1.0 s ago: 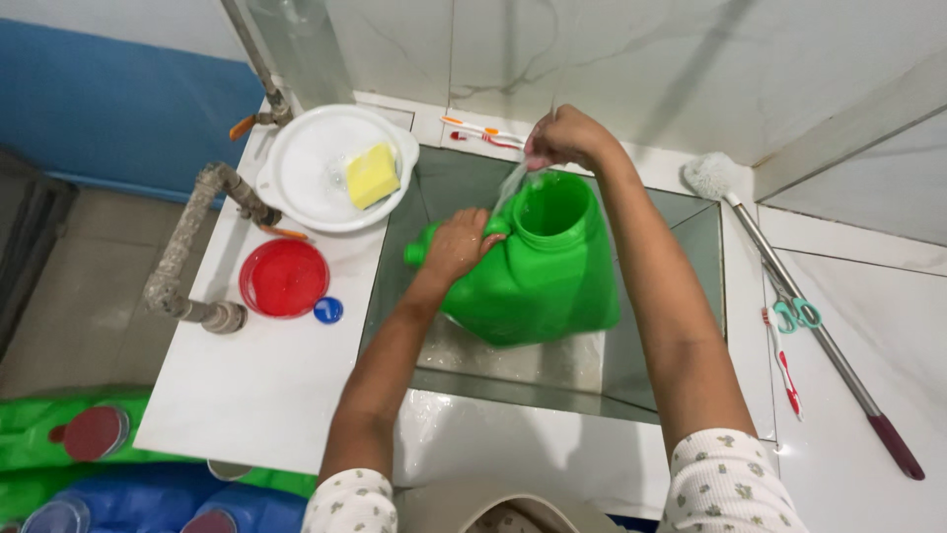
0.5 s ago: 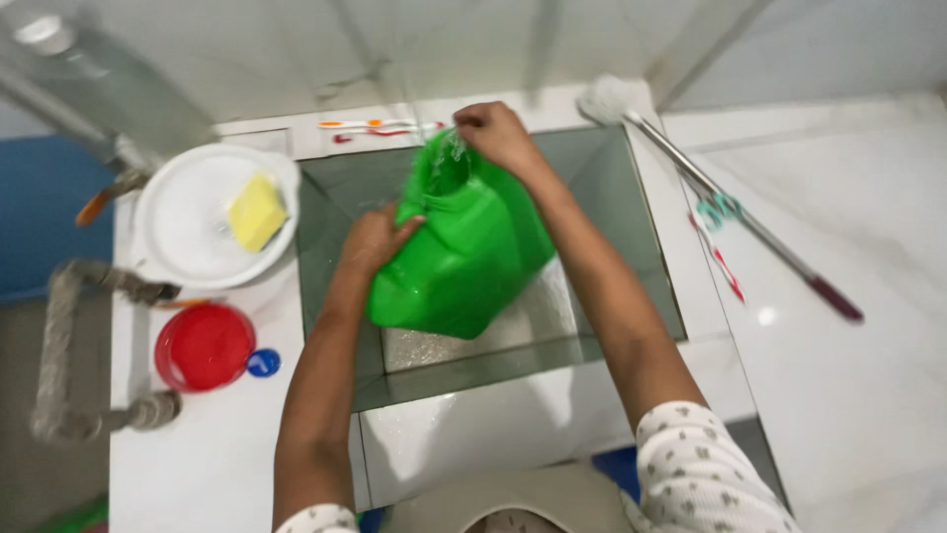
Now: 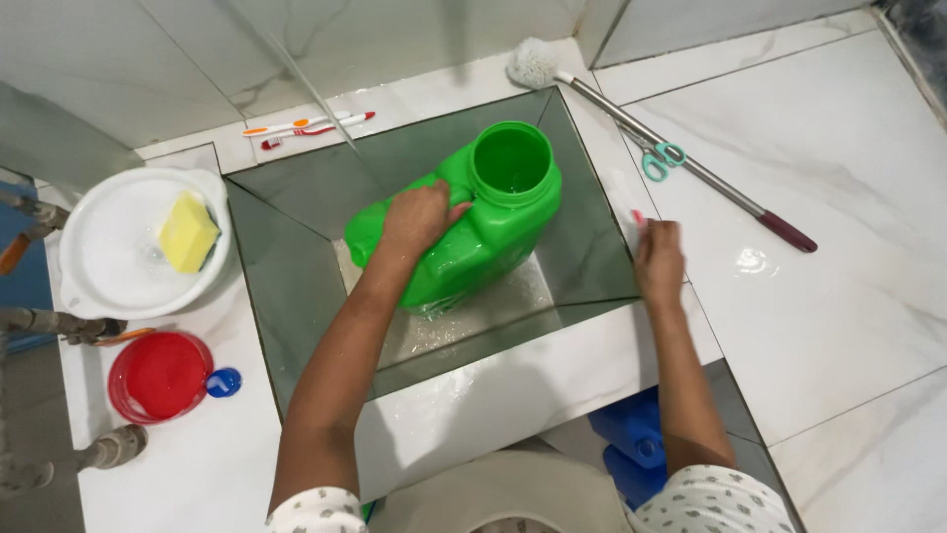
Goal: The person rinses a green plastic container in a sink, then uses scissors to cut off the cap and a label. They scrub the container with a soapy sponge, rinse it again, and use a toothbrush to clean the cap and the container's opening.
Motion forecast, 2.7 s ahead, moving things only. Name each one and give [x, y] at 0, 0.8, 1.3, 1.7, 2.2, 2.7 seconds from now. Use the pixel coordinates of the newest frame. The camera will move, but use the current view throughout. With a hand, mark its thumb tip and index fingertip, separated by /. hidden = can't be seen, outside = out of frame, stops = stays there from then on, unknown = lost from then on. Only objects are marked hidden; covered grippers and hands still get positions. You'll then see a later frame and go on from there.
green plastic container: [462, 222] [490, 215] [465, 225] [435, 243] [397, 260] [428, 234]
red and white toothbrush: [651, 249] [530, 209] [603, 229] [668, 217] stops
left hand: [466, 207]/[435, 199] [499, 208]/[474, 196] [465, 201]/[436, 195] [422, 223]/[393, 228] [345, 255]/[332, 270] [390, 190]/[363, 161]
right hand: [641, 235]/[641, 228] [538, 255]/[530, 216] [614, 258]/[606, 225] [542, 150]/[535, 136] [355, 127]/[355, 142] [341, 131]/[339, 140]

